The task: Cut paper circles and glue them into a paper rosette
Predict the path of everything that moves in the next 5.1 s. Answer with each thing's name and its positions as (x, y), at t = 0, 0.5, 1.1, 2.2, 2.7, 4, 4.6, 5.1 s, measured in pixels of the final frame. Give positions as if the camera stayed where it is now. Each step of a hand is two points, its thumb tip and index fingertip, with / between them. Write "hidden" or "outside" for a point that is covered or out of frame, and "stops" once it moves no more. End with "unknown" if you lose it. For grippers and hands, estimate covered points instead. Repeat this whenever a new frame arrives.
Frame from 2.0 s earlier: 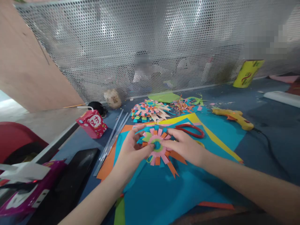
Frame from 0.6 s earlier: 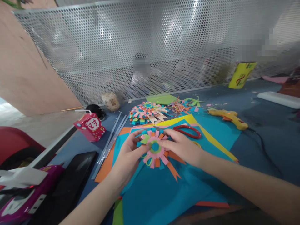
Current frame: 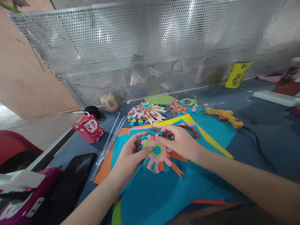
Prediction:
multicolored paper rosette with orange tails: (157, 151) (159, 154) (154, 145) (146, 135) (148, 144) (152, 148) (149, 146) (149, 146)
left hand: (155, 145)/(149, 134) (155, 146)/(150, 133) (150, 141)/(143, 132) (140, 136)/(131, 128) (145, 136)/(139, 129) (159, 144)/(150, 131) (145, 132)/(133, 120) (144, 142)/(139, 131)
right hand: (156, 136)/(161, 137) (152, 145)/(161, 144) (168, 127)/(168, 129) (161, 162)/(151, 163) (163, 136)/(162, 138) (161, 140)/(160, 139) (163, 134)/(161, 131) (165, 134)/(162, 132)

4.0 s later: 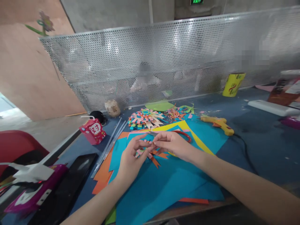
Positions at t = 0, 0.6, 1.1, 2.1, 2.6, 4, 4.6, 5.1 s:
left hand: (152, 147)/(146, 135) (141, 135)/(132, 124) (140, 144)/(136, 135) (140, 151)/(142, 139) (147, 163)/(152, 153) (148, 158)/(158, 147) (148, 159)/(153, 146) (149, 159)/(156, 145)
right hand: (154, 143)/(154, 142) (157, 137)/(155, 135) (160, 139)/(157, 136) (158, 148)/(153, 146) (157, 153)/(153, 154) (160, 153)/(157, 152) stops

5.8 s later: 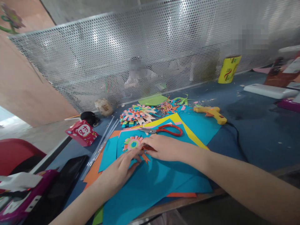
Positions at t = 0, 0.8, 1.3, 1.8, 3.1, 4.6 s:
left hand: (137, 163)/(143, 148) (134, 167)/(139, 155) (133, 169)/(139, 158) (131, 169)/(139, 159) (127, 149)/(125, 142) (128, 149)/(125, 142)
right hand: (148, 152)/(147, 151) (148, 152)/(143, 151) (146, 154)/(141, 151) (144, 162)/(135, 158) (144, 164)/(134, 165) (145, 159)/(133, 155)

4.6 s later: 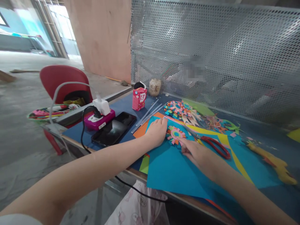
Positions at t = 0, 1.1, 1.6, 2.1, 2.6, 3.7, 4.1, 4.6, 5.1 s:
small cut blue paper sheet: (151, 122) (151, 122) (151, 122) (151, 122) (151, 122) (151, 122) (151, 122) (151, 122) (161, 123)
left hand: (167, 132)/(166, 125) (168, 122)/(170, 115) (159, 128)/(162, 121) (154, 138)/(159, 123) (148, 142)/(157, 135) (149, 142)/(163, 149) (150, 142)/(164, 152) (152, 128)/(163, 126) unknown
right hand: (186, 151)/(176, 140) (192, 160)/(182, 149) (191, 163)/(182, 156) (172, 136)/(161, 123) (167, 135)/(155, 115) (163, 138)/(155, 115) (164, 138)/(155, 115) (165, 138)/(154, 117) (174, 123)/(165, 108)

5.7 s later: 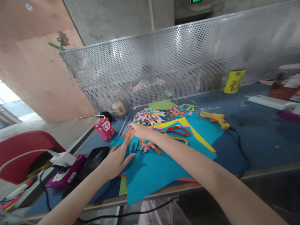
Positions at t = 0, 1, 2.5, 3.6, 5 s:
multicolored paper rosette with orange tails: (146, 144) (146, 149) (148, 126) (145, 128) (146, 124)
left hand: (133, 152)/(132, 136) (144, 142)/(141, 136) (147, 126)/(145, 122) (144, 125)/(143, 123) (148, 127)/(145, 129)
right hand: (128, 132)/(126, 127) (145, 142)/(143, 137) (150, 127)/(154, 126) (149, 128)/(152, 126) (149, 129)/(152, 124)

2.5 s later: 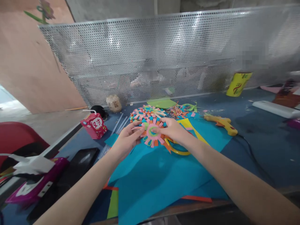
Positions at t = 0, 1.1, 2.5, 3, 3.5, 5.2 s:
multicolored paper rosette with orange tails: (153, 132) (150, 133) (150, 128) (146, 125) (152, 119) (139, 160)
left hand: (147, 127)/(143, 122) (143, 126)/(142, 122) (148, 129)/(143, 130) (144, 127)/(141, 128) unknown
right hand: (150, 129)/(154, 127) (149, 130)/(152, 128) (149, 132)/(152, 125) (145, 141)/(148, 129) (150, 127)/(152, 125) (149, 163)/(145, 153)

